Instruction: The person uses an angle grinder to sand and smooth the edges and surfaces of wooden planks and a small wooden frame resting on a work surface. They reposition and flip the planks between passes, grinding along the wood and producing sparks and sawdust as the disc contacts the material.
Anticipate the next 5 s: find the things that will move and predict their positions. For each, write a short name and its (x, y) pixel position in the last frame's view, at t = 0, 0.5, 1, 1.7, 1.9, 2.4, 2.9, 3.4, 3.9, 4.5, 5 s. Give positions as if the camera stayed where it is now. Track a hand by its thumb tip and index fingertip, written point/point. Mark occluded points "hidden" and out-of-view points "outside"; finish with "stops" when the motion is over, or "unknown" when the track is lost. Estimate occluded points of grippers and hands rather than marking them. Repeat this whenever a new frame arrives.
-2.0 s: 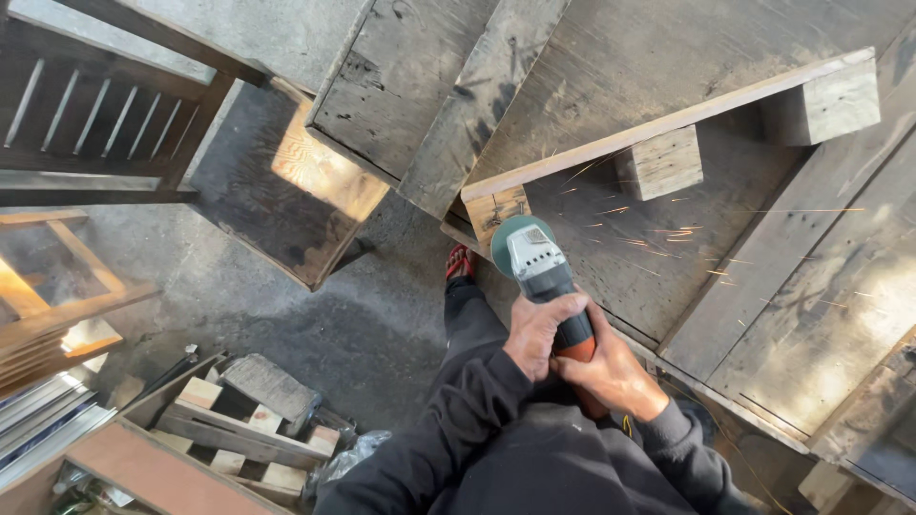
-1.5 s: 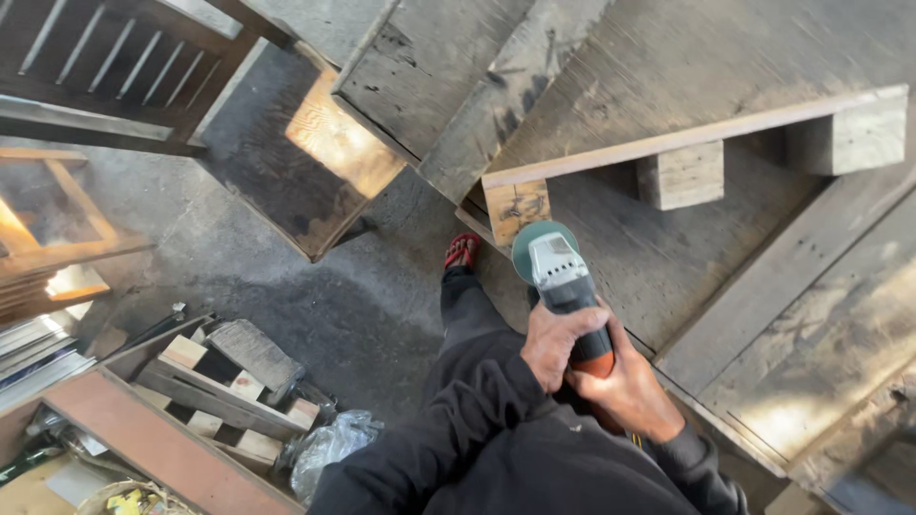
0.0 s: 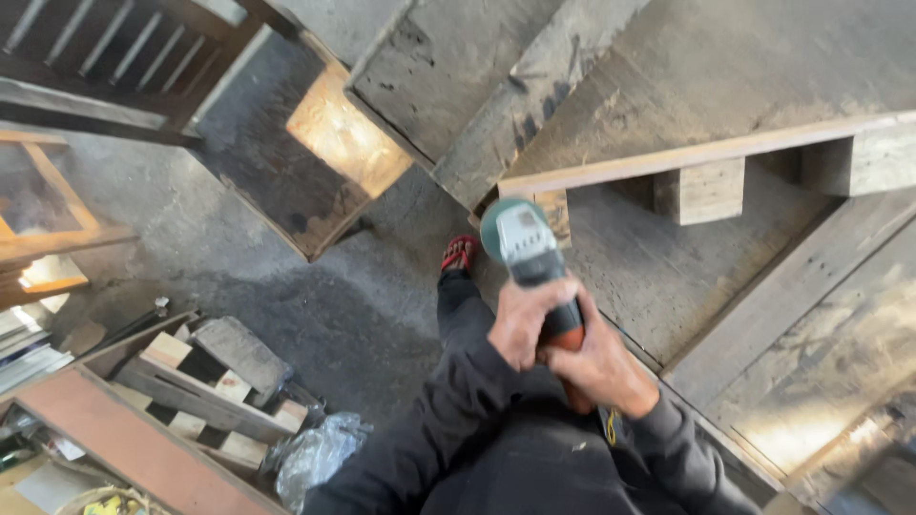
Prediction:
orange and black angle grinder: (541, 278) (551, 317) (597, 316) (649, 309) (694, 301) (729, 251) (838, 277) outside outside outside outside
wooden plank with three blocks: (701, 160) (701, 160) (701, 160) (701, 160) (701, 160) (701, 160) (701, 160) (685, 167) outside (755, 109) (762, 92)
left hand: (568, 288)/(569, 275) (580, 331)/(574, 312) (622, 341)/(615, 317) (679, 329)/(674, 314) (726, 322)/(720, 312) (762, 264)/(746, 253) (877, 306)/(837, 281) (827, 119)/(806, 114) outside (738, 172)/(716, 167) (783, 130)/(825, 51)
right hand: (543, 353)/(567, 271) (558, 391)/(582, 307) (583, 381)/(622, 317) (633, 372)/(676, 305) (675, 366)/(717, 301) (731, 328)/(755, 255) (778, 327)/(822, 300) (887, 377)/(903, 366) outside outside/(906, 372) (913, 387)/(865, 359)

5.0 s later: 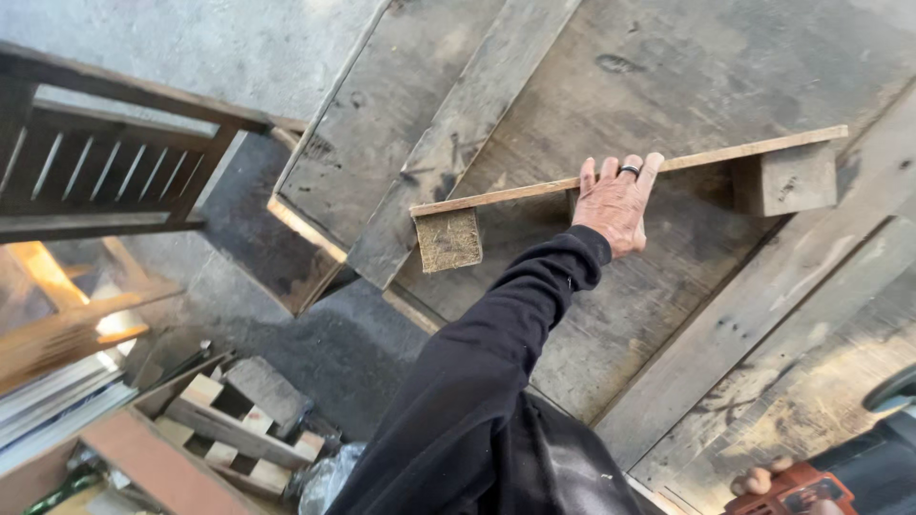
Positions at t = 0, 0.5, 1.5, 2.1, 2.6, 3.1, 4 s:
orange and black angle grinder: (876, 465) (906, 482) outside outside (849, 498) (596, 386) (450, 365)
wooden plank with three blocks: (615, 177) (582, 255) (584, 250) (580, 212) (577, 234) stops
left hand: (634, 214)/(655, 144) (604, 306)/(625, 236) (610, 303)/(640, 229) (617, 259)/(634, 182) (624, 291)/(629, 214) (593, 434)/(594, 407) (456, 390)/(471, 371)
right hand: (807, 466)/(760, 433) (850, 509)/(812, 470) outside outside outside/(773, 498) (591, 454)/(610, 380) (435, 427)/(472, 357)

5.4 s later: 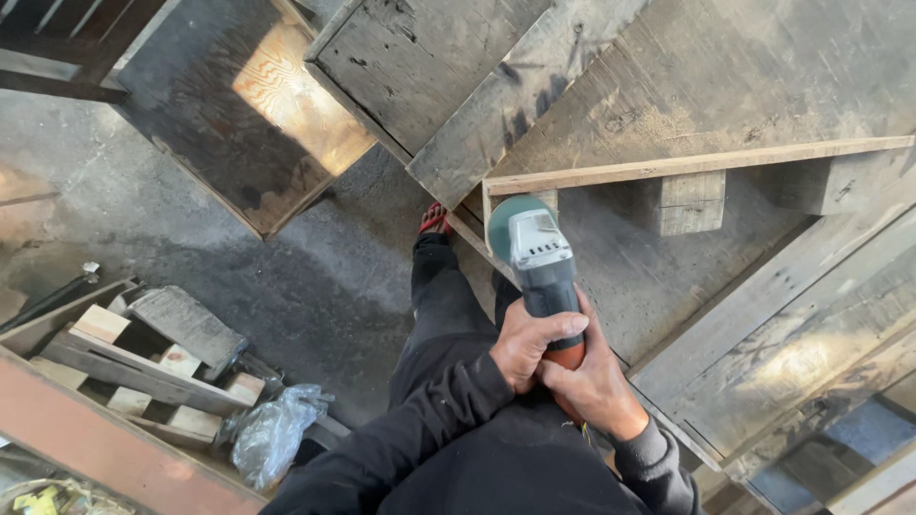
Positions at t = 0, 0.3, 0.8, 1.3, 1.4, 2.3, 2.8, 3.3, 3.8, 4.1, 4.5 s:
orange and black angle grinder: (550, 292) (526, 294) (530, 301) (554, 313) (553, 305) (576, 304) (574, 316) (571, 322) (543, 327) (529, 328) (547, 325)
left hand: (577, 325)/(578, 308) (556, 326)/(556, 307) (560, 334)/(560, 311) (580, 344)/(580, 321) (576, 339)/(582, 324) (601, 341)/(604, 325) (604, 347)/(603, 330) (595, 350)/(595, 338) (571, 357)/(568, 332) (559, 357)/(556, 328) (572, 358)/(568, 324)
right hand: (545, 369)/(573, 290) (528, 368)/(551, 287) (534, 376)/(560, 296) (551, 387)/(578, 307) (547, 375)/(576, 307) (572, 378)/(597, 301) (565, 386)/(592, 308) (561, 390)/(589, 312) (548, 398)/(568, 312) (541, 396)/(559, 310) (551, 394)/(572, 311)

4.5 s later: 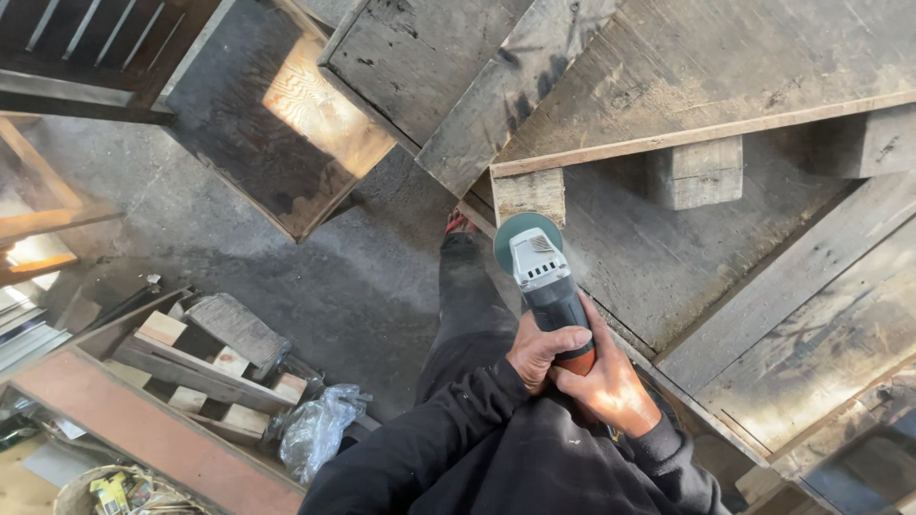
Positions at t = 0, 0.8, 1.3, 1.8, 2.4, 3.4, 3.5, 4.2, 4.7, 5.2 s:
orange and black angle grinder: (555, 305) (586, 299) (549, 311) (584, 311) (557, 312) (590, 270) (588, 264) (594, 300) (623, 260) (615, 290)
left hand: (580, 335)/(577, 303) (612, 330)/(611, 304) (575, 341)/(576, 313) (609, 341)/(608, 314) (583, 342)/(583, 312) (621, 298)/(618, 281) (617, 289)/(614, 274) (628, 322)/(625, 304) (671, 274)/(639, 279) (652, 319)/(641, 299)
right hand: (562, 374)/(582, 291) (580, 364)/(615, 291) (555, 379)/(577, 297) (579, 375)/(609, 300) (563, 376)/(584, 295) (584, 345)/(615, 266) (582, 336)/(611, 256) (587, 370)/(615, 293) (645, 317)/(618, 298) (615, 365)/(632, 285)

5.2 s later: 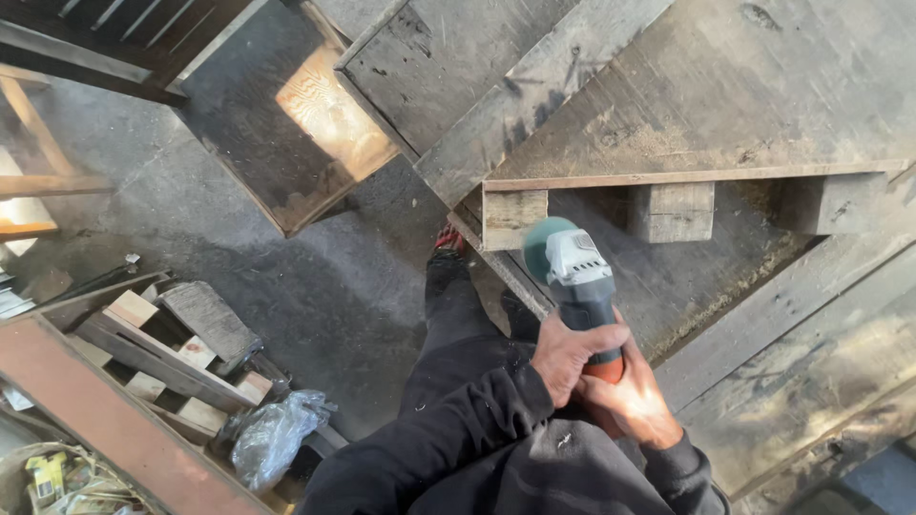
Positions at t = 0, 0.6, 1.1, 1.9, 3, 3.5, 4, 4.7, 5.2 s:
orange and black angle grinder: (587, 308) (521, 295) (495, 296) (525, 289) (546, 286) (513, 303) (518, 280) (556, 327) (551, 317)
left hand: (618, 336)/(610, 318) (543, 321)/(542, 303) (518, 317)/(520, 301) (543, 313)/(550, 299) (565, 308)/(567, 293) (533, 321)/(539, 303) (535, 305)/(542, 288) (576, 346)/(578, 324) (568, 343)/(574, 324)
right hand: (580, 380)/(604, 307) (501, 363)/(535, 299) (483, 366)/(519, 291) (518, 363)/(559, 291) (534, 354)/(573, 283) (515, 371)/(544, 291) (521, 358)/(551, 279) (549, 389)/(582, 312) (544, 381)/(581, 308)

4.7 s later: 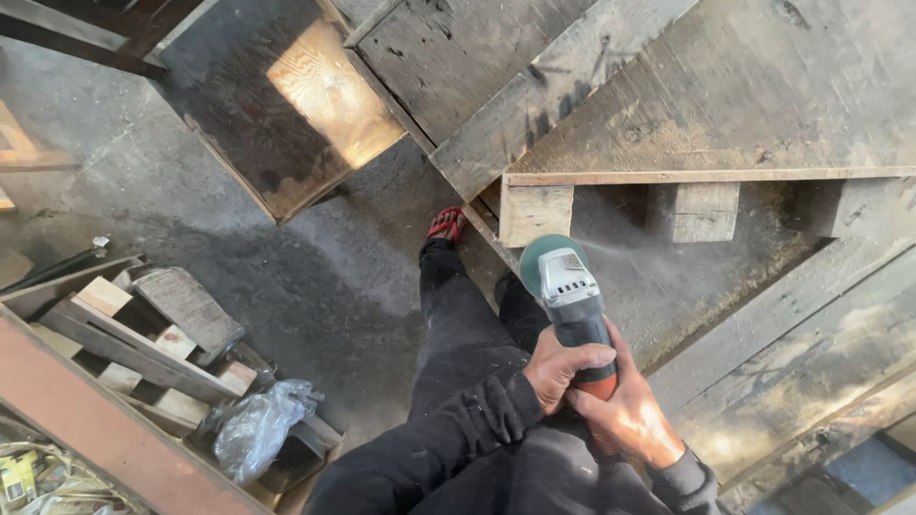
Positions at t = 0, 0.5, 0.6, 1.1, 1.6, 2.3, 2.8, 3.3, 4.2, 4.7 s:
orange and black angle grinder: (581, 329) (576, 318) (552, 321) (596, 325) (560, 264) (628, 264) (691, 262) (689, 251) (757, 260) (820, 251)
left hand: (606, 350)/(605, 327) (597, 347)/(599, 326) (577, 350)/(579, 324) (618, 355)/(617, 330) (582, 288)/(581, 259) (658, 290)/(656, 274) (722, 288)/(713, 272) (723, 278)/(712, 261) (794, 285)/(780, 272) (867, 275)/(846, 263)
right hand: (573, 392)/(604, 313) (568, 383)/(603, 309) (557, 392)/(582, 308) (583, 389)/(623, 318) (562, 336)/(594, 248) (617, 332)/(659, 260) (676, 328)/(714, 263) (684, 326)/(721, 247) (741, 321)/(780, 265) (801, 308)/(836, 255)

